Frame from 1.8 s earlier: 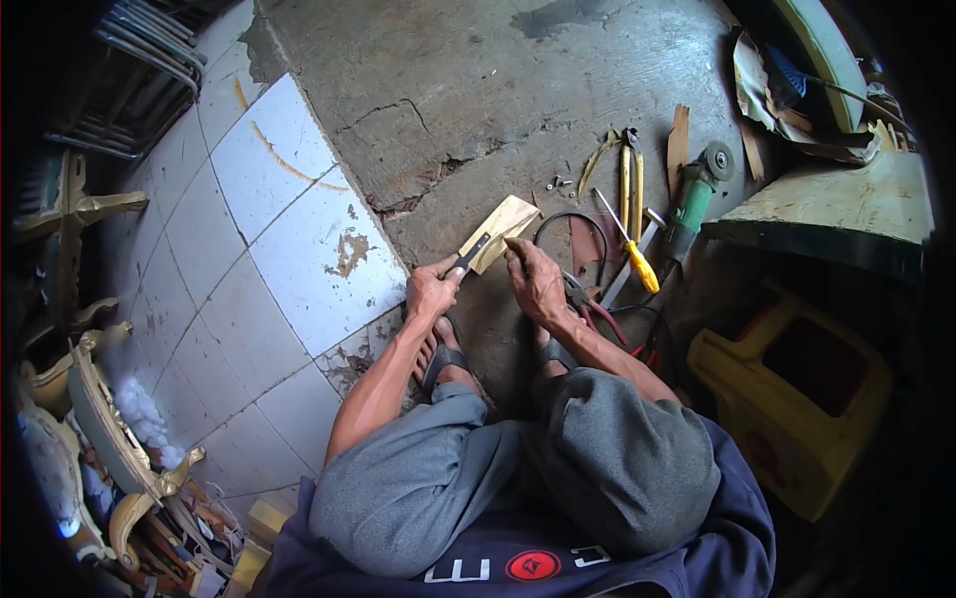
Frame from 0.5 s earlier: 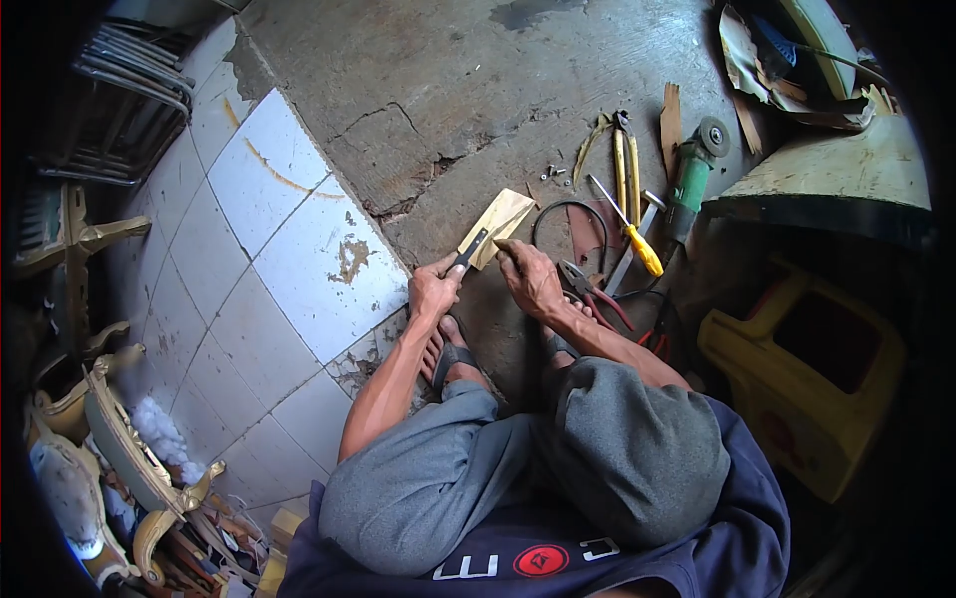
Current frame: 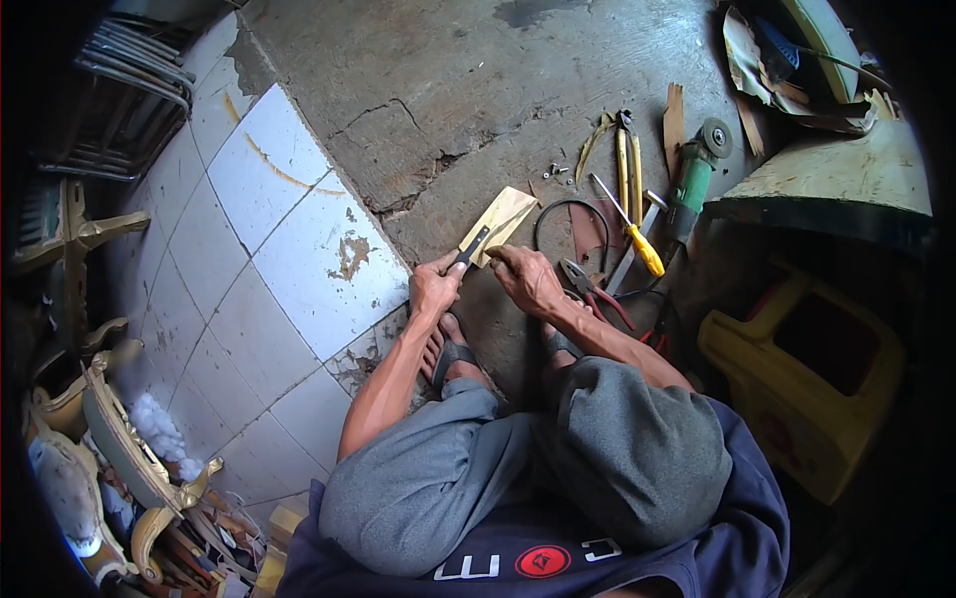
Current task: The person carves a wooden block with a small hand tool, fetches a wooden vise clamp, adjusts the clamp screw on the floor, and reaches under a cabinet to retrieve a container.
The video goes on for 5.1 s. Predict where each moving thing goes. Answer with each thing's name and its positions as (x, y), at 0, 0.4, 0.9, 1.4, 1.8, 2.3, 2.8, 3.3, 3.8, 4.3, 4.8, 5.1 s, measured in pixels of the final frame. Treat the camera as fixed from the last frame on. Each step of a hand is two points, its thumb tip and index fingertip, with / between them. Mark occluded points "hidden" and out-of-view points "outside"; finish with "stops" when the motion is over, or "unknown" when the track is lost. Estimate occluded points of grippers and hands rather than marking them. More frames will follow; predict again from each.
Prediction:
light wooden block: (499, 224) (498, 225) (498, 215) (507, 187) (455, 204) (406, 191) (399, 178) (383, 173) (380, 176) (389, 179) (398, 181) (400, 181)
long dark metal file: (468, 253) (466, 252) (389, 281) (360, 285) (317, 324) stops
left hand: (461, 264)/(458, 251) (462, 263)/(455, 249) (452, 240)/(455, 225) (407, 241)/(399, 226) (448, 219)/(467, 216) (383, 200)/(411, 195) (377, 196)/(404, 187) (376, 204)/(396, 179) (376, 207)/(391, 182) (377, 208)/(396, 182) (383, 208)/(404, 186) (385, 206)/(405, 186)
right hand: (499, 268)/(494, 257) (493, 296)/(493, 289) (528, 228)/(518, 179) (515, 220)/(544, 187) (473, 260)/(496, 209) (527, 256)/(527, 217) stops

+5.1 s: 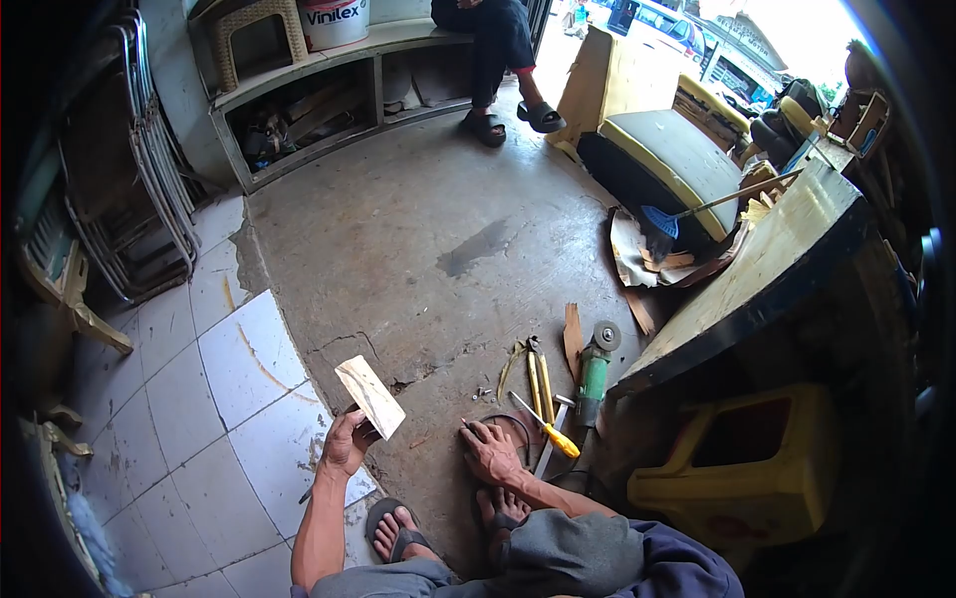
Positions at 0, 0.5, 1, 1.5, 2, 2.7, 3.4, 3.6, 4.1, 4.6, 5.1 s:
light wooden block: (370, 396) (367, 396) (366, 395) (362, 392) (360, 394) (358, 393) (274, 369) (339, 319) (620, 502) (784, 597) hidden
left hand: (359, 413)/(372, 401) (356, 411)/(368, 399) (351, 406)/(368, 397) (343, 402)/(363, 394) (341, 402)/(360, 396) (339, 412)/(358, 391) (279, 377)/(273, 380) (350, 331)/(357, 323) (665, 557)/(617, 477) outside unknown
right hand: (468, 458)/(463, 428) (469, 458)/(463, 428) (470, 456)/(465, 427) (467, 457)/(462, 427) (468, 456)/(462, 427) (485, 441)/(482, 413) outside outside unknown

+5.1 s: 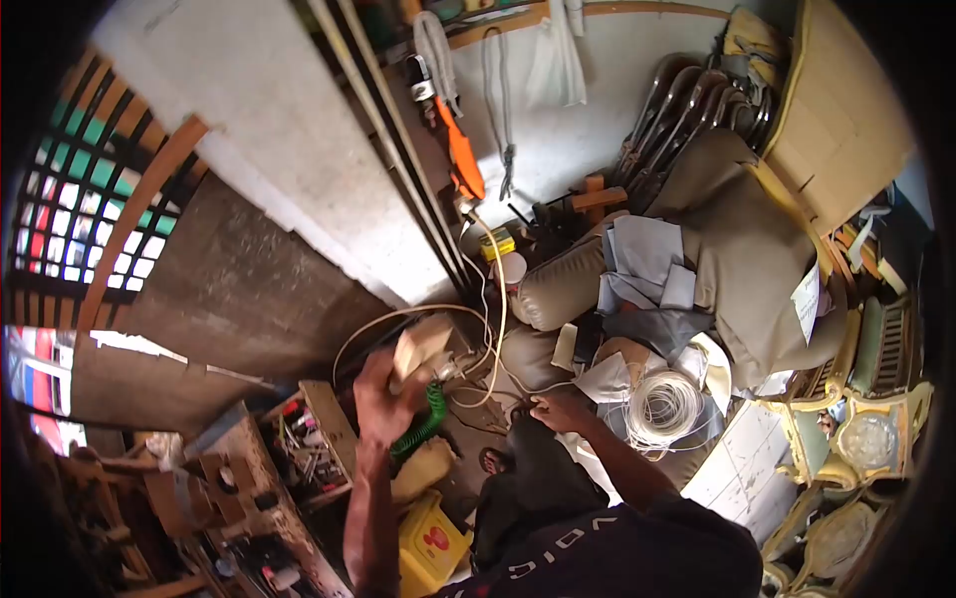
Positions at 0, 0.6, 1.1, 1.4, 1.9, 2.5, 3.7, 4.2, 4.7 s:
light wooden block: (423, 347) (520, 86) (499, 81) (499, 83) (498, 86) (497, 89) (533, 175) (523, 441) (629, 499)
wooden stand with metal vise: (597, 197) (597, 197) (597, 197) (596, 203) (596, 212) (606, 195) (688, 396) outside outside
left hand: (424, 373)/(408, 361) (523, 91)/(513, 79) (504, 89)/(498, 64) (486, 89)/(474, 62) (492, 95)/(487, 65) (494, 98)/(491, 65) (541, 187)/(523, 164) (512, 451)/(520, 435) (636, 519)/(642, 506)
right hand: (531, 413)/(532, 403) (580, 225)/(573, 231) (577, 194)/(573, 197) (593, 208)/(592, 212) (601, 208)/(595, 212) (618, 188)/(618, 198) (716, 442)/(685, 415) outside outside

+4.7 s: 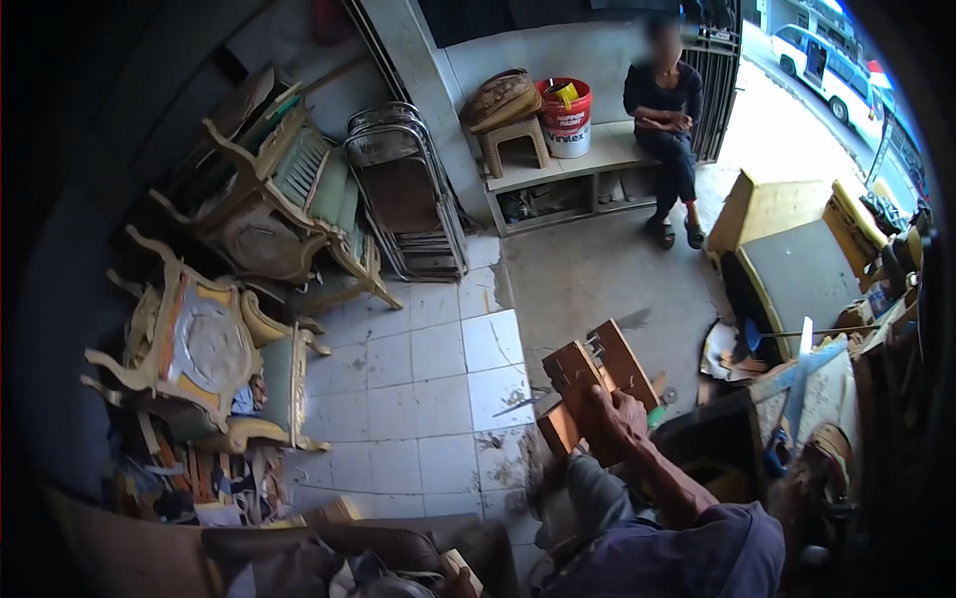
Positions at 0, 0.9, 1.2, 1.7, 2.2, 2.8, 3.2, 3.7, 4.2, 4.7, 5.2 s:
light wooden block: (457, 568) (515, 372) (533, 368) (539, 363) (570, 359) (561, 368) (564, 366) (556, 387) stops
wooden stand with metal vise: (593, 389) (558, 347) (566, 330) (586, 327) (595, 344) (592, 355) (595, 356) (598, 353) (586, 354) stops
left hand: (457, 553)/(448, 553) (517, 373)/(512, 366) (535, 371)/(530, 368) (540, 362)/(539, 361) (572, 360)/(569, 354) (562, 366)/(562, 364) (565, 367)/(560, 350) (597, 375)/(601, 365) (573, 335)/(571, 338) (559, 342)/(559, 347) (563, 342)/(562, 347)
right hand: (596, 387)/(605, 401) (562, 325)/(570, 334) (581, 303)/(584, 299) (600, 345)/(603, 345) (588, 372)/(588, 373) (601, 374)/(608, 367) (591, 379)/(593, 375) (582, 375)/(582, 367) (596, 366)/(595, 362) (589, 375)/(594, 360) (588, 376)/(596, 363)

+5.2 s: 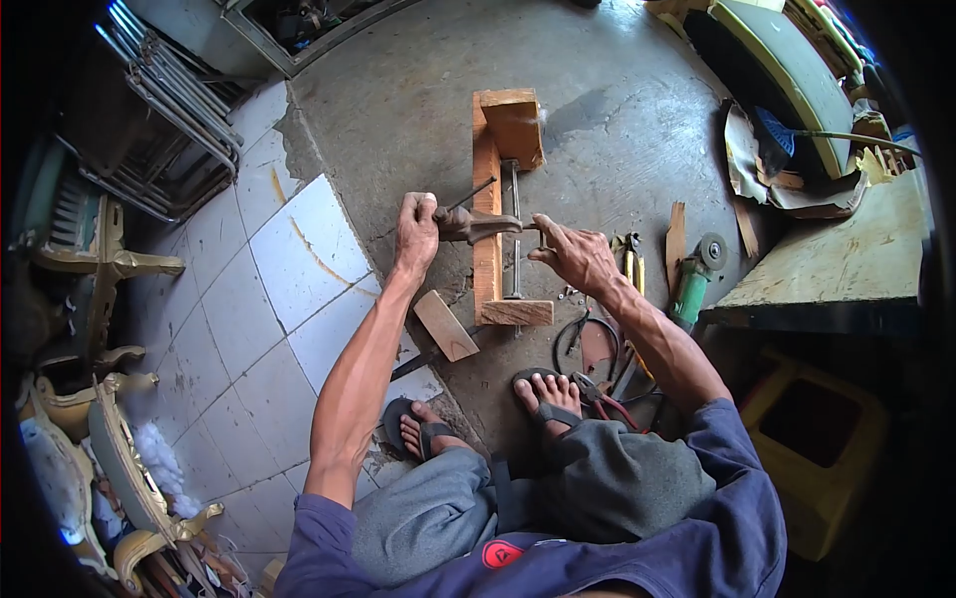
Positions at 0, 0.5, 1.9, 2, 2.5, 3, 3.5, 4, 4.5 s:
small metal hammer: hidden hidden (641, 348) (651, 356) (592, 285) (586, 258) (579, 230) (614, 205) (656, 169)
left hand: (430, 191)/(434, 206) (450, 188)/(449, 203) (432, 176)/(433, 188) stops
right hand: (532, 258)/(540, 217) (547, 253)/(554, 214) (631, 368)/(644, 370) (645, 379)/(655, 379) (624, 298)/(615, 277) (620, 271)/(618, 255) (598, 259)/(608, 265) (624, 238)/(629, 263) (633, 207)/(627, 236)

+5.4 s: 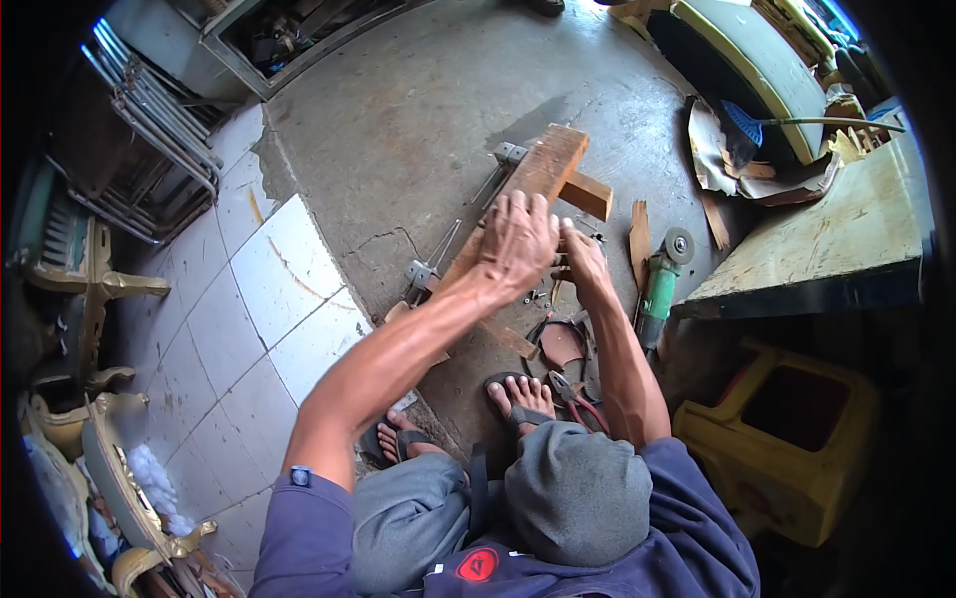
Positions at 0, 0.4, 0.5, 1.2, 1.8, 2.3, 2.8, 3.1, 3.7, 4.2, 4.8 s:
wooden stand with metal vise: (520, 209) (519, 223) (514, 218) (501, 191) (510, 194) (505, 194) (497, 208) (503, 197) stops
left hand: (554, 214)/(536, 216) (579, 231)/(563, 222) (577, 225)/(562, 217) (548, 183)/(538, 195) (540, 195)/(542, 191) stops
right hand: (563, 223)/(551, 236) (565, 234)/(554, 235) (568, 226)/(560, 226) (557, 229)/(547, 242) (549, 236)/(547, 236) (563, 232)/(552, 239) (537, 254)/(536, 255) (566, 184)/(559, 172) (560, 232)/(564, 243) (545, 235)/(540, 231) (546, 284)/(540, 280)

